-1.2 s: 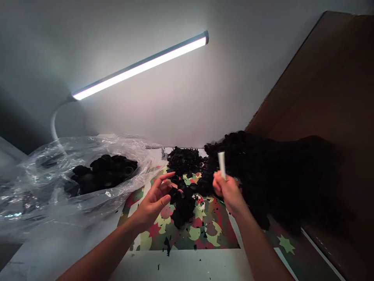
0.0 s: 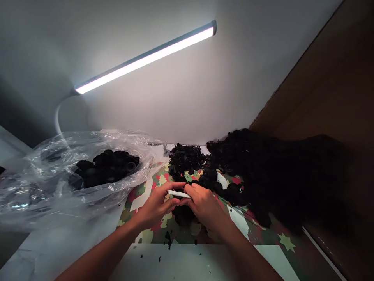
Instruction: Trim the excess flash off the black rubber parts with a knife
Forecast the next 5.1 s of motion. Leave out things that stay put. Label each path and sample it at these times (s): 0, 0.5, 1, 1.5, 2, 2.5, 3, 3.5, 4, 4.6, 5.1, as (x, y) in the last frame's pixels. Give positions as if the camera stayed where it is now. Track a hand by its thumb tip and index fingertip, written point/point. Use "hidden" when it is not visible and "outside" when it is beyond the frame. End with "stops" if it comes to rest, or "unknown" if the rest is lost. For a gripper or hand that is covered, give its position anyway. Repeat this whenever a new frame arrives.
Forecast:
white-handled knife: (179, 194) (179, 202) (164, 259) (199, 192) (199, 184) (198, 187) (163, 256) (199, 191) (203, 188) (200, 190) (189, 193)
round black rubber part: (178, 190) (174, 192) (157, 184) (171, 183) (180, 188) (177, 188) (167, 179) (172, 187) (178, 191) (175, 194) (176, 202)
left hand: (183, 198)/(186, 187) (178, 193)/(181, 195) (152, 172)/(161, 180) (172, 185)/(176, 177) (183, 198)/(182, 175) (182, 195)/(179, 184) (168, 178)/(168, 181) (167, 179)/(173, 177) (182, 198)/(181, 183) (181, 197)/(180, 195) (181, 202)/(184, 207)
right hand: (181, 195)/(185, 199) (182, 197)/(185, 208) (173, 225)/(176, 236) (197, 189)/(194, 194) (182, 191)/(183, 195) (183, 190)/(181, 192) (177, 227)/(180, 233) (198, 190)/(190, 192) (183, 192)/(184, 202) (183, 191)/(181, 190) (187, 199)/(184, 204)

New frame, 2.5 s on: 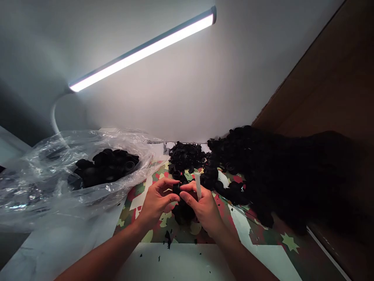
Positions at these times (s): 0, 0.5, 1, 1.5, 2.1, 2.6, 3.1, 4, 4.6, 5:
white-handled knife: (198, 187) (162, 258) (199, 191) (203, 187) (200, 190) (188, 192) (219, 173) (227, 199) (209, 220) (206, 225)
round black rubber part: (176, 188) (166, 178) (171, 186) (177, 191) (174, 194) (175, 202) (172, 200) (170, 196) stops
left hand: (181, 195)/(178, 184) (166, 177)/(167, 180) (166, 179)/(172, 177) (181, 199)/(180, 183) (180, 197)/(179, 195) (181, 202)/(183, 207) (181, 207)/(181, 200) (179, 199)/(180, 194) (180, 202)/(180, 201) (181, 203)/(180, 202)
right hand: (183, 190)/(181, 191) (176, 228)/(179, 233) (198, 189)/(190, 191) (183, 192)/(184, 202) (182, 191)/(180, 190) (187, 199)/(183, 204) (207, 174)/(209, 186) (198, 186)/(189, 188) (181, 202)/(182, 209) (182, 201)/(179, 208)

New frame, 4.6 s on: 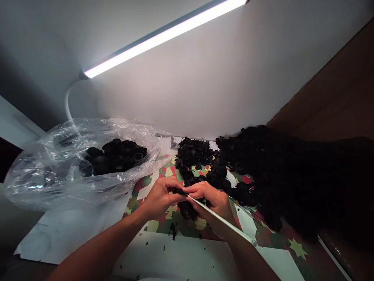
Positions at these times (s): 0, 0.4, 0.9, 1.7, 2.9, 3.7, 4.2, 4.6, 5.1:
white-handled knife: (219, 219) (216, 223) (236, 201) (227, 210) (218, 221) (200, 175) (200, 179) (207, 178) (248, 182)
round black rubber part: (178, 191) (178, 192) (183, 187) (180, 188) (180, 189) (187, 185) (186, 187) (184, 187) (176, 185)
left hand: (188, 197)/(188, 196) (189, 198)/(188, 197) (187, 195)/(189, 182) (186, 190)/(185, 185) (186, 192)/(185, 184) (187, 196)/(186, 166) (190, 195)/(191, 179) (189, 194)/(186, 181) (184, 189)/(183, 184)
right hand: (191, 197)/(191, 204) (191, 196)/(188, 203) (209, 178)/(205, 181) (198, 189)/(197, 188) (195, 196)/(190, 199) (193, 181)/(193, 191) (191, 184)/(190, 195) (193, 186)/(194, 200) (228, 172)/(210, 178)

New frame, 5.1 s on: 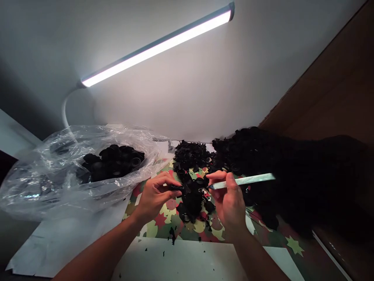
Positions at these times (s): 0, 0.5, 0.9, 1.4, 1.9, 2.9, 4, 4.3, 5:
white-handled knife: (242, 181) (218, 212) (218, 211) (211, 219) (226, 201) (213, 216) (219, 201) (223, 209) (219, 206)
round black rubber part: (174, 188) (177, 188) (177, 188) (179, 187) (177, 192) stops
left hand: (182, 191)/(180, 187) (183, 191)/(182, 188) (184, 192)/(183, 189) (184, 189)/(180, 193) (186, 196)/(180, 199) (187, 196)/(180, 199) (188, 201)/(182, 202) (186, 200)/(183, 199) (185, 199)/(185, 190)
right hand: (223, 173)/(207, 179) (192, 198)/(191, 202) (192, 196)/(192, 202) (189, 192)/(182, 193) (195, 189)/(197, 196) (190, 193)/(185, 197) (198, 184)/(199, 192) (193, 190)/(194, 199) (196, 187)/(193, 192)

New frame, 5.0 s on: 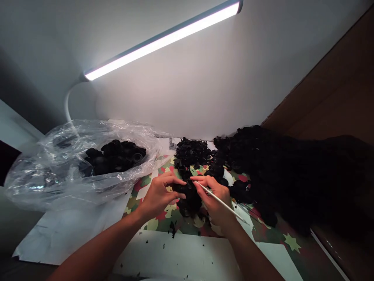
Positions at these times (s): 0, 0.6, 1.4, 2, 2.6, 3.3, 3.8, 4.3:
white-handled knife: (220, 201) (218, 214) (218, 212) (215, 215) (208, 222) (218, 209) (208, 214) (223, 201)
left hand: (186, 194)/(186, 186) (189, 192)/(183, 181) (188, 191)/(182, 184) (184, 191)/(179, 192) (185, 197)/(179, 196) (186, 194)/(177, 193) (186, 192)/(177, 192) (184, 188)/(183, 186)
right hand: (197, 183)/(194, 188) (192, 192)/(189, 198) (192, 191)/(189, 198) (190, 195)/(188, 201) (188, 194)/(184, 200) (190, 194)/(190, 200) (192, 189)/(186, 192) (201, 180)/(201, 186)

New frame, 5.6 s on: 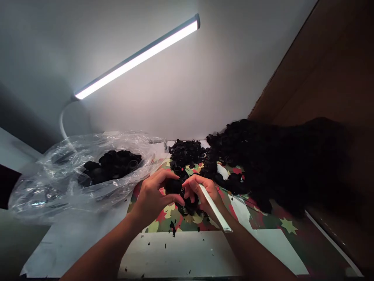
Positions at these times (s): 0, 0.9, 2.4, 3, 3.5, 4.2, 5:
white-handled knife: (214, 207) (233, 193) (198, 195) (211, 182) (216, 188) (216, 190) (185, 201)
cluster of black rubber parts joined by flash: hidden hidden (184, 183) (179, 180) (181, 183) (182, 181) (179, 189)
left hand: (185, 197)/(177, 182) (178, 175)/(182, 174) (186, 178)/(178, 175) (172, 171)/(172, 170) (176, 174)/(176, 172) (181, 182)/(178, 176) (183, 191)/(184, 185)
right hand: (190, 178)/(184, 190) (215, 163)/(206, 168) (190, 178)/(185, 179) (200, 171)/(199, 176) (190, 176)/(189, 183) (195, 177)/(192, 183) (188, 186)/(187, 192)

